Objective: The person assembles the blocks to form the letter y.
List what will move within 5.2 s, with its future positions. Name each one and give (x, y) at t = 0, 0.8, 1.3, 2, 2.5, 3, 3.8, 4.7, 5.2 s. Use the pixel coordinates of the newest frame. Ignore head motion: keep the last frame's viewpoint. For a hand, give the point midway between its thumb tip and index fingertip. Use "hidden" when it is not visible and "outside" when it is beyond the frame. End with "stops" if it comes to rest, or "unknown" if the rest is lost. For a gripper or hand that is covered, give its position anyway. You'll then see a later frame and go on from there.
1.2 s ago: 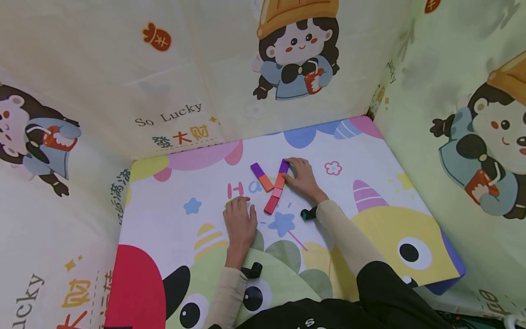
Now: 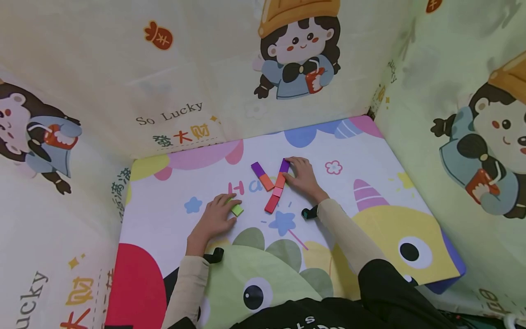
light green rectangular block: (237, 209) (235, 210) (235, 212) (232, 215) (231, 216) (240, 219) (258, 221) (262, 219) (263, 219)
left hand: (236, 210) (232, 209) (231, 211) (228, 215) (230, 217) (241, 222) (258, 225) (263, 223) (263, 220)

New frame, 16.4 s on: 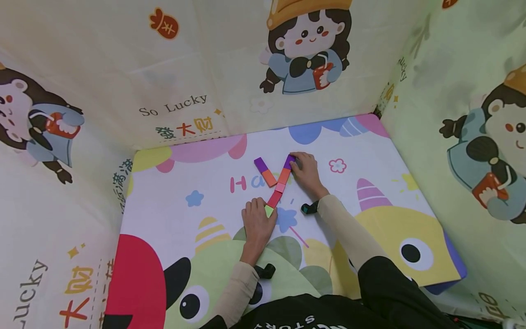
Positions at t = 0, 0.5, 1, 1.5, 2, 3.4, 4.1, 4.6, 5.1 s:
left hand: (270, 209) (269, 209) (268, 208) (269, 208) (266, 199) (275, 182) (267, 208) stops

